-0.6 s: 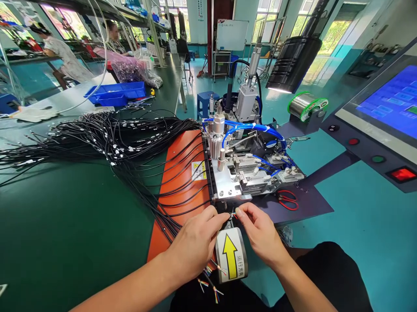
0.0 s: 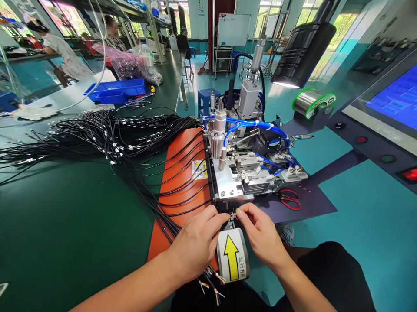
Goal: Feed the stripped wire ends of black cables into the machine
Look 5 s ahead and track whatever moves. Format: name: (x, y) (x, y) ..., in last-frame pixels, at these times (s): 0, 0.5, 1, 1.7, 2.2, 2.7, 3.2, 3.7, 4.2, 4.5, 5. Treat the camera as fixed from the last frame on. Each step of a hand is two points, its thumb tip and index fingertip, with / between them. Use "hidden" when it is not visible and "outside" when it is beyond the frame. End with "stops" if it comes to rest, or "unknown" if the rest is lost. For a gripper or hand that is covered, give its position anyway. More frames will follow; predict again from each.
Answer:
black cable with stripped end: (231, 216) (232, 216) (231, 217) (230, 218) (230, 219) (229, 218) (184, 216) (184, 216) hidden hidden hidden
black cable with stripped end: hidden hidden hidden hidden hidden hidden hidden hidden (227, 237) (234, 228) (233, 221)
left hand: (222, 227)/(233, 222) (221, 226)/(233, 223) (220, 226)/(232, 226) (221, 227)/(233, 226) (221, 227)/(232, 226) (218, 228)/(231, 222) (212, 224)/(219, 225) (213, 243)/(217, 248) (218, 247)/(219, 249) (229, 229)/(228, 233) (228, 228)/(229, 231)
right hand: (239, 210)/(238, 220) (238, 210)/(238, 221) (238, 210)/(236, 221) (238, 214)/(239, 225) (240, 213)/(234, 216) (239, 211)/(238, 219) (238, 209)/(238, 220) (220, 278)/(220, 280) (236, 239)/(235, 252) (254, 224)/(246, 223) (252, 228)/(245, 217)

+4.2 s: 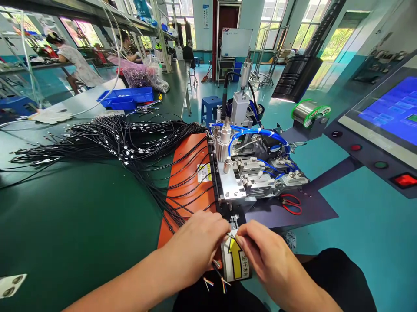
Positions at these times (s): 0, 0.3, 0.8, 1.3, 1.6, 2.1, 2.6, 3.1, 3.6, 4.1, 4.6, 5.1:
black cable with stripped end: (232, 236) (238, 227) (237, 221) (236, 219) stops
left hand: (223, 245)/(224, 247) (233, 228)/(233, 232) (233, 227)/(233, 230) (233, 225)/(231, 234) (233, 226)/(229, 236) (232, 224)/(228, 235) (232, 223)/(228, 234) (233, 224)/(228, 235) (233, 224)/(228, 234) (234, 225)/(227, 236) (234, 225)/(227, 236) (224, 224)/(234, 223)
right hand: (241, 237)/(239, 249) (257, 223)/(249, 223) (255, 227)/(248, 218) (255, 229)/(248, 219) (249, 227)/(243, 218) (246, 235)/(239, 220) (250, 233)/(245, 219) (245, 243)/(236, 223) (246, 212)/(247, 228) (243, 214)/(241, 227) (242, 215)/(241, 227) (242, 211)/(242, 222)

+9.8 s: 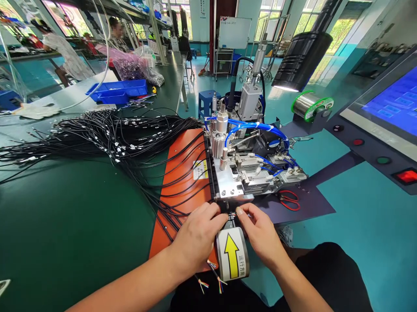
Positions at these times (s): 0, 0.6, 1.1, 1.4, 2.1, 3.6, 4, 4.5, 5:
bunch of black cables: (153, 198) (153, 199) (152, 199) (149, 199) (144, 195) (158, 202) (158, 203) (156, 204) (155, 205)
black cable with stripped end: (231, 217) (179, 213) hidden hidden hidden hidden hidden hidden hidden
black cable with stripped end: hidden hidden hidden hidden (207, 254) (238, 225) stops
right hand: (238, 209)/(237, 217) (239, 208)/(238, 219) (196, 269)/(198, 248) (205, 247)/(202, 253) (256, 241)/(247, 241) (251, 230)/(248, 224) (251, 232)/(247, 220) (254, 239)/(245, 224) (252, 231)/(246, 234)

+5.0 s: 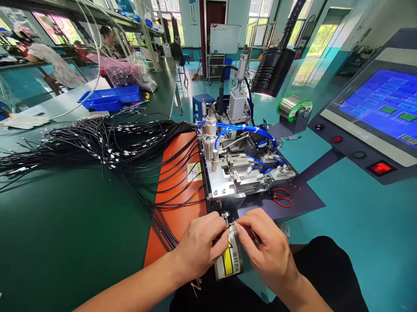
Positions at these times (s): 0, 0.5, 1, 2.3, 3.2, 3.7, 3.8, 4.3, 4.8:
black cable with stripped end: (231, 224) (231, 225) (231, 225) (224, 215) stops
left hand: (228, 231)/(224, 240) (227, 231)/(225, 239) (227, 231)/(226, 240) (214, 221)/(224, 218) (215, 221)/(224, 219) (214, 221)/(223, 219) stops
right hand: (243, 227)/(237, 230) (244, 216)/(244, 227) (240, 213)/(248, 233) (232, 209)/(231, 218) stops

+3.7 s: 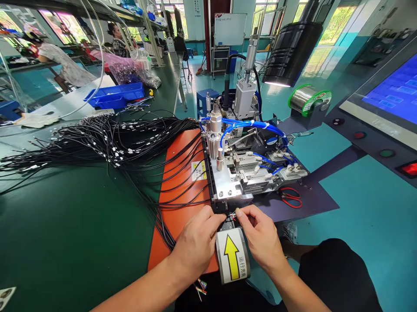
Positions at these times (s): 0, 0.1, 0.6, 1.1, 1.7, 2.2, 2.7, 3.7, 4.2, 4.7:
bunch of black cables: (153, 208) (153, 208) (154, 208) (153, 209) (152, 208) (153, 209) (152, 211) (152, 210) (150, 214) (147, 201)
black cable with stripped end: (229, 217) (229, 217) (229, 216) (229, 216) (229, 218) (230, 217) (229, 217) (219, 219) stops
left hand: (218, 223)/(228, 221) (219, 223)/(229, 221) (220, 224)/(229, 222) (218, 224)/(226, 223) (217, 226)/(228, 220) (217, 226)/(228, 220) (217, 226)/(228, 220) (211, 229)/(220, 227) unknown
right hand: (238, 209)/(236, 220) (238, 209)/(236, 220) (238, 210)/(236, 220) (238, 210)/(236, 220) (235, 218)/(236, 229) (239, 213)/(239, 223) (237, 209)/(236, 215) (238, 236)/(235, 240) (191, 265)/(188, 267) (212, 266)/(196, 264)

